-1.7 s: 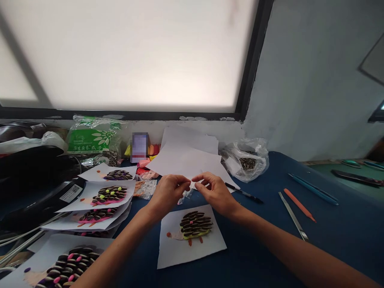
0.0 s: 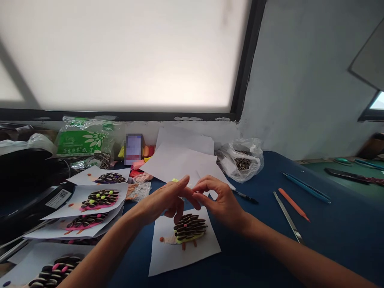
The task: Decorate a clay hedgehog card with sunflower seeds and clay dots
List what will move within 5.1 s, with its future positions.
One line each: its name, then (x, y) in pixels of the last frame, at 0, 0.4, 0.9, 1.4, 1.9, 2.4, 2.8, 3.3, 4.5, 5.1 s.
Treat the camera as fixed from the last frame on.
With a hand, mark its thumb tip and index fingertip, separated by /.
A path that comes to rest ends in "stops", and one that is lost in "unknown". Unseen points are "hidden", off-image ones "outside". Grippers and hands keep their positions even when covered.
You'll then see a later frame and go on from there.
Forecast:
small pink clay dot: (195, 192) hidden hidden hidden hidden (193, 218) stops
left hand: (193, 176)/(202, 211) (172, 183)/(174, 187) (169, 186)/(171, 186) (168, 187)/(172, 189) (168, 187)/(172, 189) (168, 187)/(172, 189) (168, 187)/(172, 189) (168, 187)/(172, 189) (167, 188)/(171, 179) (182, 180)/(180, 184)
right hand: (194, 193)/(191, 195) (200, 211)/(197, 217) (197, 216)/(193, 219) (199, 216)/(192, 220) (196, 216)/(190, 220) (197, 215)/(193, 219) (196, 215)/(192, 219) (196, 216)/(194, 219) (196, 203)/(194, 208) (196, 193)/(193, 195)

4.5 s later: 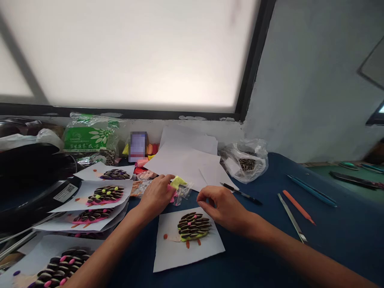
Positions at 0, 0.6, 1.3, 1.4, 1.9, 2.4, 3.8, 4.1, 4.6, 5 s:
pink clay in clear plastic bag: (173, 193) (180, 189) (189, 189) (189, 189) (192, 192) (192, 193) (172, 184) (166, 185) stops
left hand: (171, 187)/(175, 178) (187, 179)/(184, 183) (198, 183)/(193, 186) (199, 185)/(194, 187) (202, 186)/(194, 192) (205, 189)/(197, 192) (182, 178)/(185, 175) (208, 185)/(212, 188) (203, 179)/(198, 190) (202, 182)/(200, 190)
right hand: (200, 203)/(198, 207) (201, 192)/(198, 194) (203, 187)/(206, 195) (202, 189)/(205, 192) (201, 190)/(198, 191) (200, 193)/(195, 192) (203, 188)/(199, 192) (203, 188)/(200, 174) (203, 185)/(200, 182) (205, 183)/(203, 191)

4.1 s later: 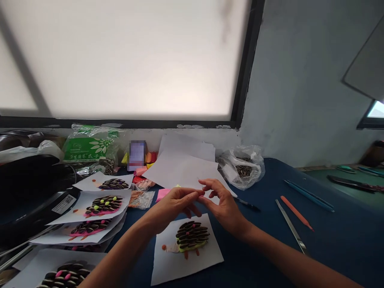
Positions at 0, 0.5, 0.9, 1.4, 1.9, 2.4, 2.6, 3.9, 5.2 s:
small pink clay dot: (201, 193) (199, 193) (199, 196) (200, 196) (202, 193) (205, 190) (203, 190) hidden (195, 235)
left hand: (204, 192)/(209, 196) (200, 187)/(196, 198) (199, 190)/(198, 197) (196, 187)/(185, 199) (196, 193)/(196, 190) (198, 189)/(190, 198) (198, 189)/(197, 198) (175, 199)/(180, 197) (175, 198)/(179, 198)
right hand: (200, 195)/(197, 182) (200, 192)/(198, 189) (202, 190)/(200, 199) (198, 195)/(207, 201) (205, 186)/(210, 206) (203, 190)/(203, 190) (202, 189)/(202, 195) (200, 232)/(198, 236) (199, 233)/(197, 236)

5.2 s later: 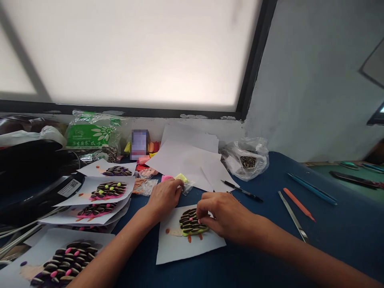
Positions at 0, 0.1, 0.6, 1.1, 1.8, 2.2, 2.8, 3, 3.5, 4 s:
right hand: (203, 220)/(200, 223) (203, 220)/(201, 223) (201, 220)/(202, 223) (202, 219)/(202, 223) (198, 219)/(196, 222) (203, 214)/(199, 217) (208, 202)/(208, 215) (206, 210)/(198, 216) (204, 212)/(198, 217) (203, 215)/(202, 218)

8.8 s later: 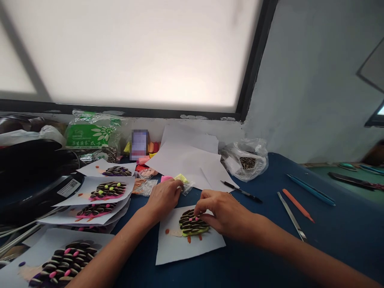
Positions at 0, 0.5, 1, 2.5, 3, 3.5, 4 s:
small pink clay dot: (198, 218) (197, 218) hidden hidden (206, 214) (199, 217) hidden
right hand: (200, 216)/(195, 218) (200, 218)/(194, 221) (203, 215)/(200, 218) (207, 214)/(198, 216) (205, 212)/(198, 217) (199, 215)/(204, 220) (201, 217)/(202, 220)

